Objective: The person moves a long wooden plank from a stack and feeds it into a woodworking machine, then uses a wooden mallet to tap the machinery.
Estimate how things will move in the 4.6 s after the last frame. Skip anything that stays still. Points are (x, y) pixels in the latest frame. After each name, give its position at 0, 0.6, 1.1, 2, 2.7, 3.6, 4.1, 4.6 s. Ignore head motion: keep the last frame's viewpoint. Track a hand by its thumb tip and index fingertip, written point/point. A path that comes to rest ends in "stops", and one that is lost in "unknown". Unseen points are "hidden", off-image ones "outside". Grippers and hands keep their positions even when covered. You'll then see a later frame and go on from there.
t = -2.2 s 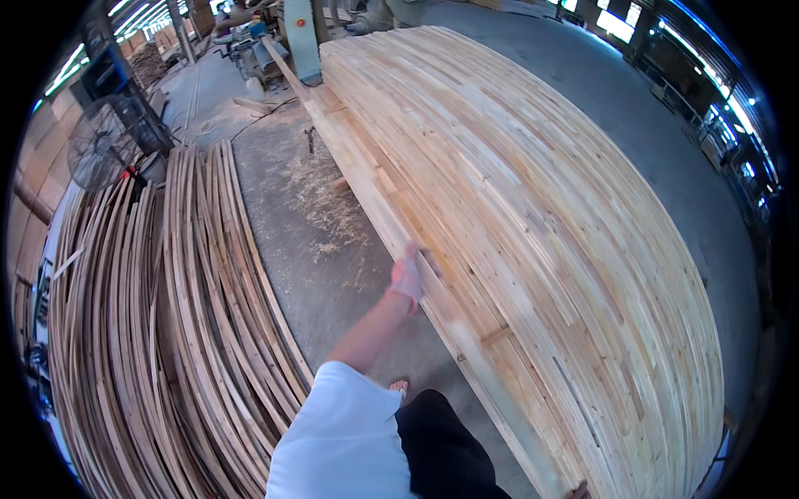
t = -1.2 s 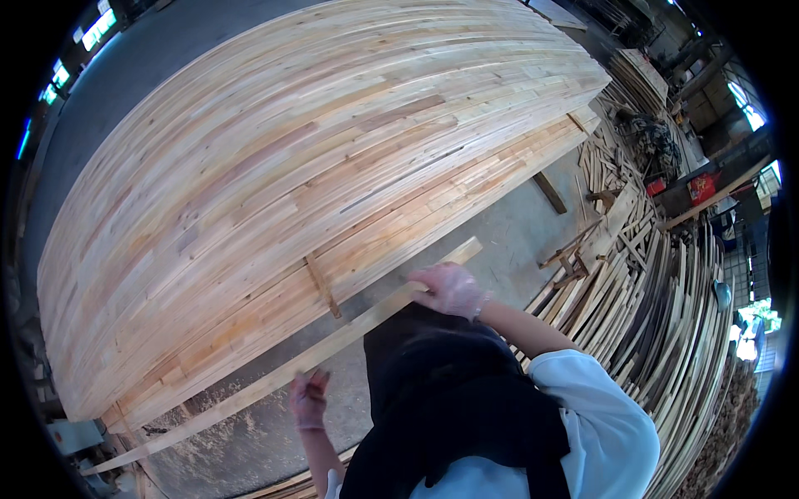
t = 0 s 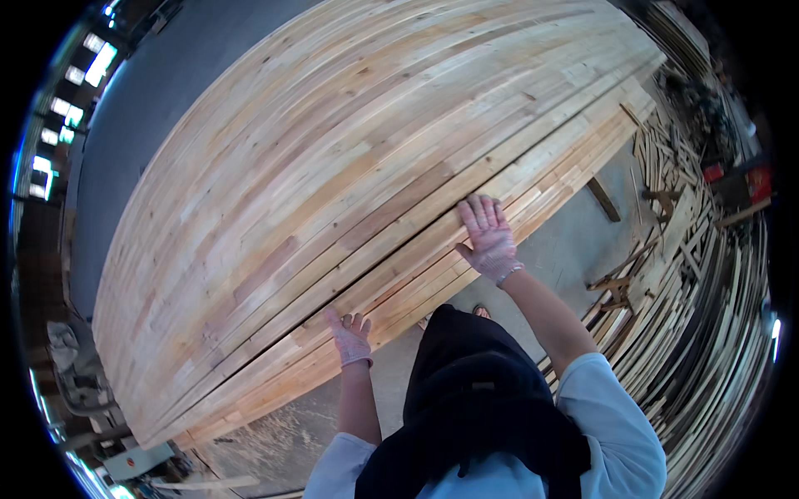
long pale wooden plank: (399, 233) (414, 219) (437, 255) (316, 480) (322, 471) outside (263, 494) outside
left hand: (328, 311)/(337, 310) (335, 312)/(338, 309) (301, 344)/(324, 317) (349, 401)/(363, 396) (364, 419)/(371, 390) (289, 469)/(294, 461) (287, 469)/(289, 452) (348, 431)/(353, 421)
right hand: (460, 247)/(465, 202) (474, 217)/(472, 206) (484, 248)/(480, 225) (588, 249)/(587, 234) (530, 306)/(519, 282) (567, 298)/(581, 297) (422, 393)/(435, 380) (386, 428)/(384, 416)

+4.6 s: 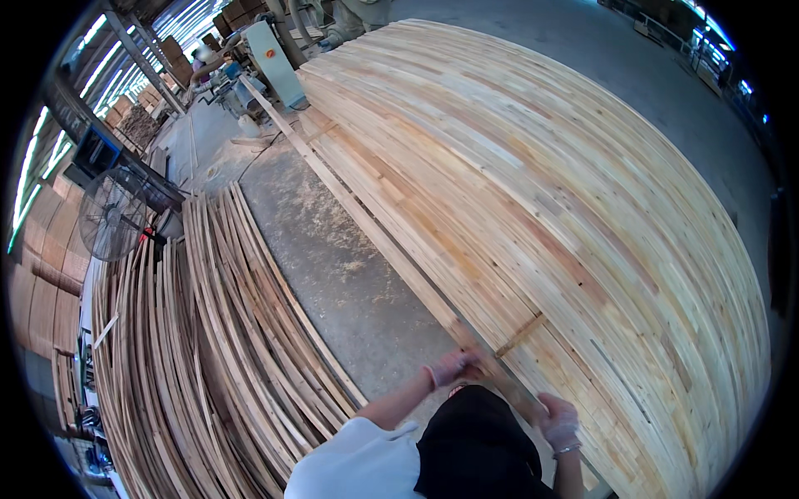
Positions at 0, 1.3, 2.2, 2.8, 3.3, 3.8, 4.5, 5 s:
long pale wooden plank: (393, 259) (367, 186) hidden hidden hidden hidden hidden hidden
long pale wooden plank: hidden hidden (667, 364) (587, 397) (479, 288) (406, 287) (438, 328) (411, 263)
left hand: (478, 354)/(484, 356) (489, 310)/(499, 325) (584, 304)/(579, 322) (553, 310)/(555, 312) (503, 331)/(515, 339) (447, 316)/(470, 321) (507, 393)/(515, 395) (400, 243)/(411, 248)
right hand: (536, 405)/(541, 398) (542, 428)/(549, 422) (645, 395)/(653, 389) (631, 446)/(639, 442) (587, 487)/(589, 490) (570, 478)/(579, 477) (600, 464)/(605, 460) (624, 477)/(619, 479)

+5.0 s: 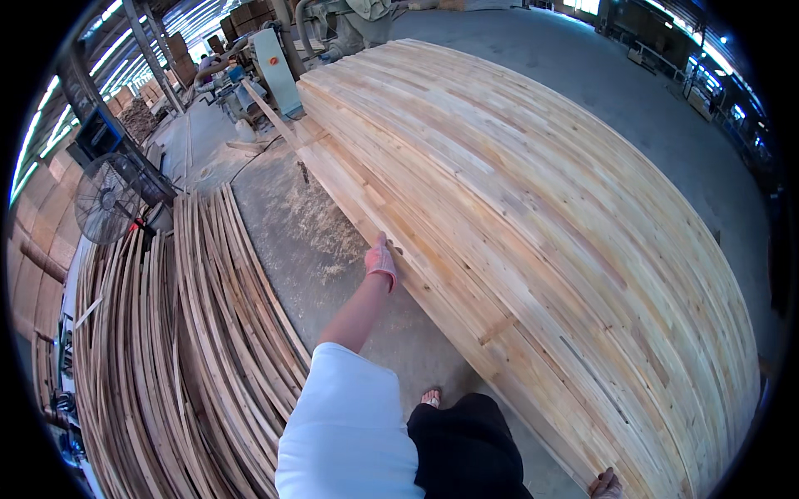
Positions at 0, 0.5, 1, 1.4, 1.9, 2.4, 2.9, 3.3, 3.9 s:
long pale wooden plank: (387, 243) (408, 273) (408, 292) (394, 271) (348, 253) (317, 181) (286, 102) stops
long pale wooden plank: hidden hidden hidden hidden (618, 330) (621, 332) (598, 343) (456, 313) (392, 270)
left hand: (381, 232)/(391, 239) (426, 330)/(431, 331) (416, 308)/(418, 314) (430, 321)/(438, 335) (399, 299)/(401, 302) (448, 316)/(460, 325) (449, 319)/(465, 327) (482, 335)/(491, 345) (447, 330)/(455, 339)
right hand: (603, 474)/(599, 477) (520, 383)/(521, 392) (520, 401)/(525, 403) (495, 392)/(496, 393) (619, 349)/(637, 338) (619, 351)/(629, 345) (607, 361)/(606, 370) (539, 432)/(536, 435) (546, 479)/(539, 492)

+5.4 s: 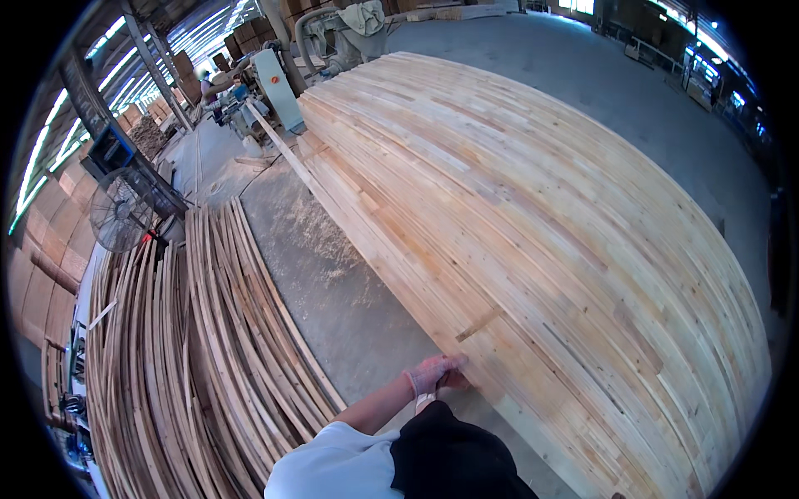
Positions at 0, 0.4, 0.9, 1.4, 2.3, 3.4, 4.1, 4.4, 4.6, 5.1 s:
long pale wooden plank: (406, 291) (375, 261) (371, 241) (385, 261) (360, 231) (301, 113) (301, 113) (301, 113) (301, 113) hidden
long pale wooden plank: hidden hidden hidden hidden hidden (520, 274) (418, 266) (393, 267) (378, 261) (376, 278)
left hand: (464, 360)/(472, 364) (396, 287)/(407, 286) (386, 274)/(403, 281) (404, 308)/(409, 317) (392, 286)/(403, 296) (529, 290)/(520, 300) (429, 276)/(450, 282) (403, 277)/(422, 285) (393, 282)/(411, 291) (383, 306)/(415, 303)
right hand: (616, 497)/outside (608, 495)/(609, 497) (531, 394)/(533, 405) (473, 378)/(488, 378) (471, 354)/(483, 345) (601, 385)/(618, 372) (563, 468)/(574, 466) (537, 493)/(544, 493) (522, 493)/(531, 490) (529, 476)/(543, 472)

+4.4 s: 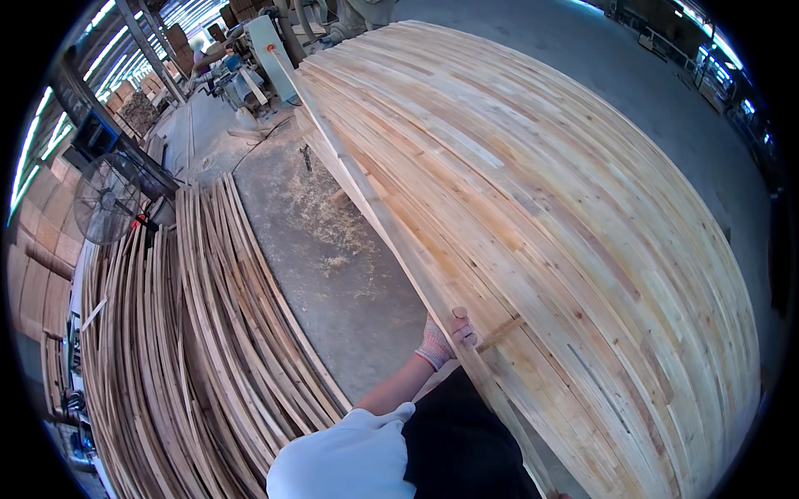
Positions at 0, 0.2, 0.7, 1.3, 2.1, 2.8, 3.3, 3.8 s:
long pale wooden plank: (418, 277) (402, 274) (402, 296) (420, 338) (410, 285) (437, 342) (406, 303) (397, 257)
left hand: (434, 299)/(457, 313) (422, 305)/(445, 319) (409, 329)/(446, 329) (501, 429)/(510, 430) (420, 293)/(433, 298) (474, 391)/(479, 388) (396, 294)/(404, 301) (452, 368)/(457, 387)
right hand: outside outside outside/(555, 496) (509, 446)/(519, 424) outside (465, 372)/(472, 368) (547, 461)/(545, 472) (490, 390)/(490, 383)

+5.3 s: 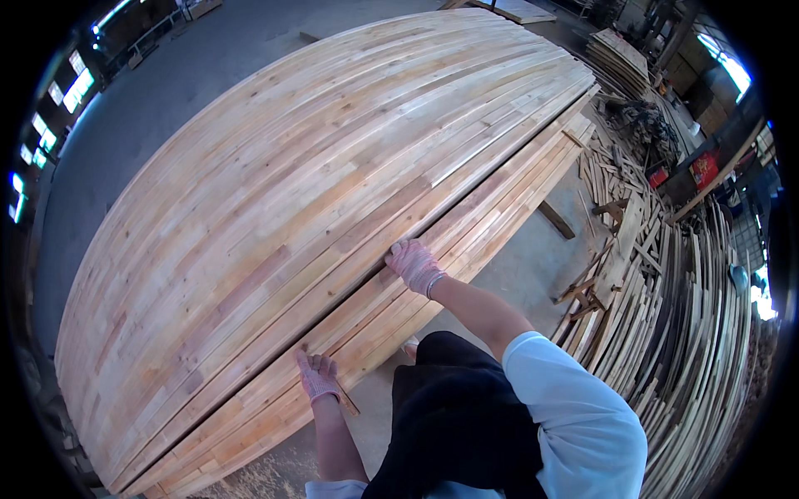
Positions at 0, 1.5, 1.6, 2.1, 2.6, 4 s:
long pale wooden plank: (358, 268) (294, 493) (286, 498) outside outside (300, 490)
left hand: (297, 351)/(306, 347) (305, 489)/(313, 485) (311, 486)/(318, 481) (321, 483)/(322, 469) (364, 460)/(374, 441) (370, 444)/(376, 434)
right hand: (402, 265)/(397, 260) (502, 336)/(502, 335) (494, 326)/(505, 332) (491, 342)/(475, 322) (483, 339)/(472, 321) (361, 459)/(357, 443)

